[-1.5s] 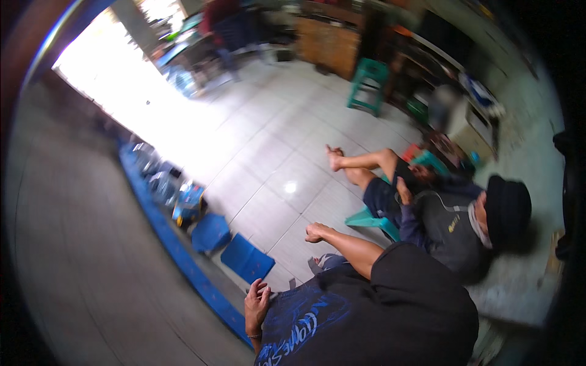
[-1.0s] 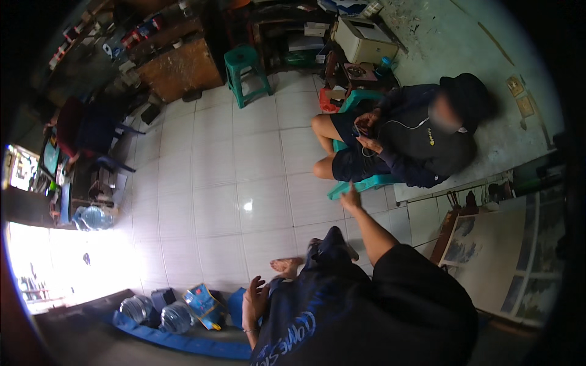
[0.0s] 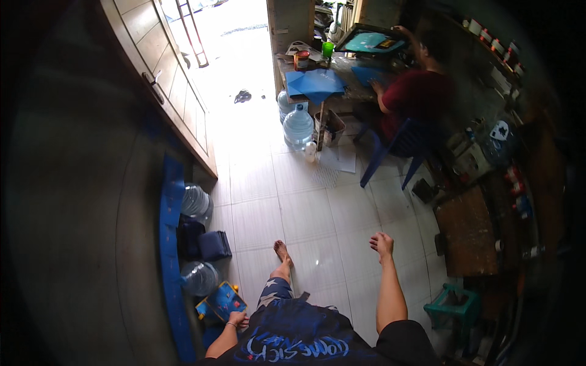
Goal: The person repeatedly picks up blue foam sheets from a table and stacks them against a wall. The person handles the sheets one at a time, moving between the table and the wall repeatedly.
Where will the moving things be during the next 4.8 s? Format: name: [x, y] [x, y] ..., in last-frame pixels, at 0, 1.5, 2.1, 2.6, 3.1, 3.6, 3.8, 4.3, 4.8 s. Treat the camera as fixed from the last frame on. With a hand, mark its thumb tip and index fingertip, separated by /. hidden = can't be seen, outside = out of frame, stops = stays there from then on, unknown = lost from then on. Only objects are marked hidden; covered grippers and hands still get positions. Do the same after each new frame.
blue foam sheet: [317, 85] [272, 76] [200, 134] [205, 153] [241, 131] [249, 128] [230, 114] [221, 98] [229, 90]
left hand: [242, 308]/[242, 310] [286, 118]/[279, 116] [206, 148]/[207, 153] [179, 168]/[186, 173] [212, 152]/[217, 155] [225, 130]/[226, 141] [217, 124]/[213, 136] [208, 110]/[205, 121] [222, 100]/[216, 110]
right hand: [378, 236]/[375, 238] [267, 88]/[265, 90] [234, 124]/[233, 134] [240, 143]/[240, 149] [276, 120]/[273, 124] [280, 137]/[280, 142] [284, 161]/[286, 163] [288, 194]/[287, 198] [284, 179]/[284, 181]

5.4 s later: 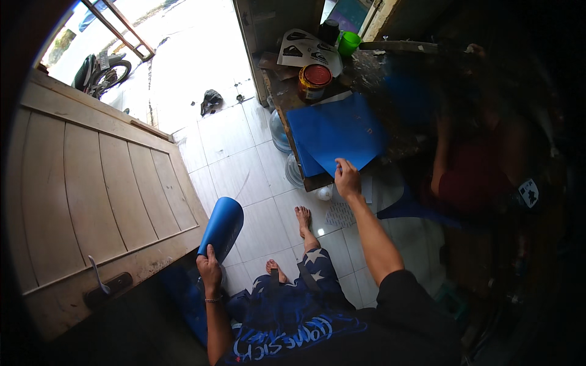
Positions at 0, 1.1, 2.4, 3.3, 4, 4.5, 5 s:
blue foam sheet: [223, 228] [230, 277] outside outside outside outside outside
blue foam sheet: [339, 134] [326, 168] outside outside outside outside outside
left hand: [208, 245]/[214, 258] [219, 317]/[231, 319] outside outside outside outside outside
right hand: [339, 168]/[338, 161] [327, 150]/[323, 153] outside outside outside outside outside

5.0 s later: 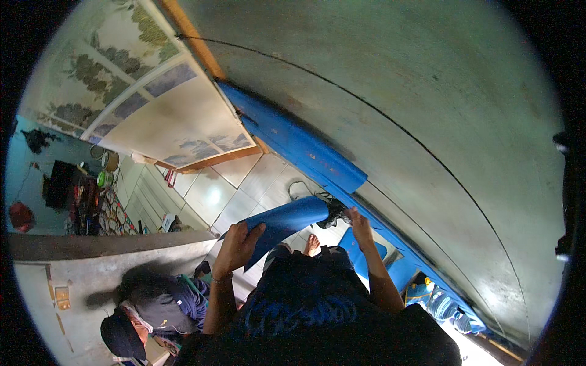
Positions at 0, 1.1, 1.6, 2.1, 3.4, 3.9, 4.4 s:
blue foam sheet: [282, 222] [364, 197] [371, 196] [365, 203] stops
left hand: [261, 226]/[253, 237] [350, 166]/[344, 169] [301, 187]/[296, 192] [340, 241]/[335, 237] [409, 364]/[407, 362] [411, 342]/[412, 338] outside
right hand: [354, 209]/[348, 217] [408, 229]/[405, 229] [407, 220]/[401, 221] [353, 284]/[347, 284] outside outside outside

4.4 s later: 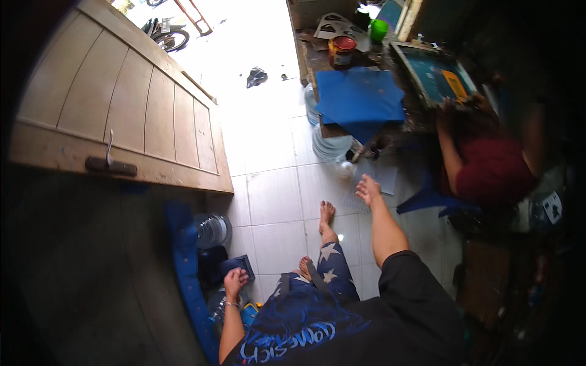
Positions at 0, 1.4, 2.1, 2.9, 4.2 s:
blue foam sheet: [360, 103] [269, 185] [362, 309] [340, 284] [259, 172]
left hand: [238, 271]/[242, 271] [260, 202]/[258, 203] [341, 352]/[349, 348] [334, 305]/[342, 302] [235, 157]/[234, 163]
right hand: [363, 177]/[361, 179] [307, 185]/[302, 181] outside [338, 360]/[339, 355] [343, 160]/[342, 155]

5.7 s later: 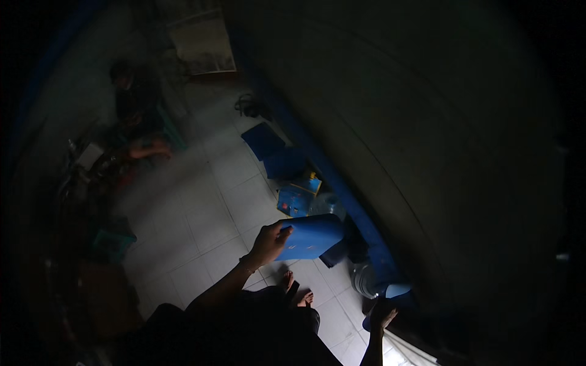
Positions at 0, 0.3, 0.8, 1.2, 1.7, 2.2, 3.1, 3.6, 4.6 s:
blue foam sheet: [309, 236] [207, 195] [171, 164] [173, 127] [171, 98] [184, 86] [186, 69] [215, 60] [257, 58]
blue foam sheet: [389, 300] [347, 179] [246, 122] [244, 97] [241, 39] [249, 58] [253, 54] stops
left hand: [295, 232]/[287, 235] [192, 190]/[191, 196] [161, 166]/[162, 172] [163, 131]/[161, 131] [163, 101]/[162, 102] [175, 89]/[173, 89] [179, 71]/[180, 72] [206, 55]/[201, 58] [242, 46]/[244, 49]
right hand: [379, 301]/[378, 308] [336, 174]/[340, 178] [259, 111]/[265, 111] [252, 86]/[258, 86] [250, 29]/[252, 31] [259, 57]/[263, 58] [226, 83]/[223, 88] [236, 60]/[236, 62] [277, 69]/[275, 72]

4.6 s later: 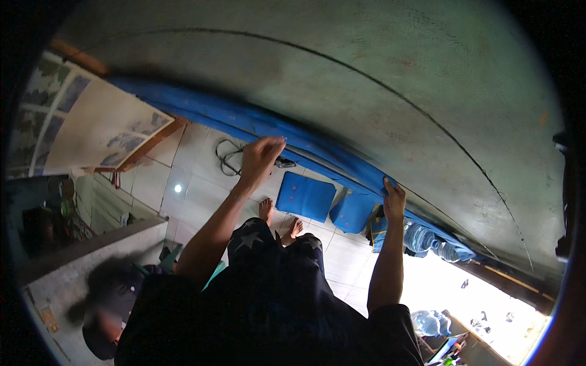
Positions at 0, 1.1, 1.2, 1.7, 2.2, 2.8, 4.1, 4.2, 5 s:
blue foam sheet: hidden hidden hidden hidden hidden hidden [437, 345] [437, 345] [456, 334]
left hand: [283, 146]/[282, 144] outside outside outside [460, 342]/[453, 343] [474, 314]/[471, 314] [466, 295]/[464, 294] [466, 296]/[464, 295] [451, 332]/[450, 326]
right hand: [390, 178]/[385, 183] [346, 337]/[345, 335] [348, 330]/[347, 328] [396, 334]/[395, 332] [416, 335]/[415, 333] [424, 322]/[423, 320] [424, 344]/[423, 340] [421, 349]/[419, 344] [463, 330]/[463, 329]

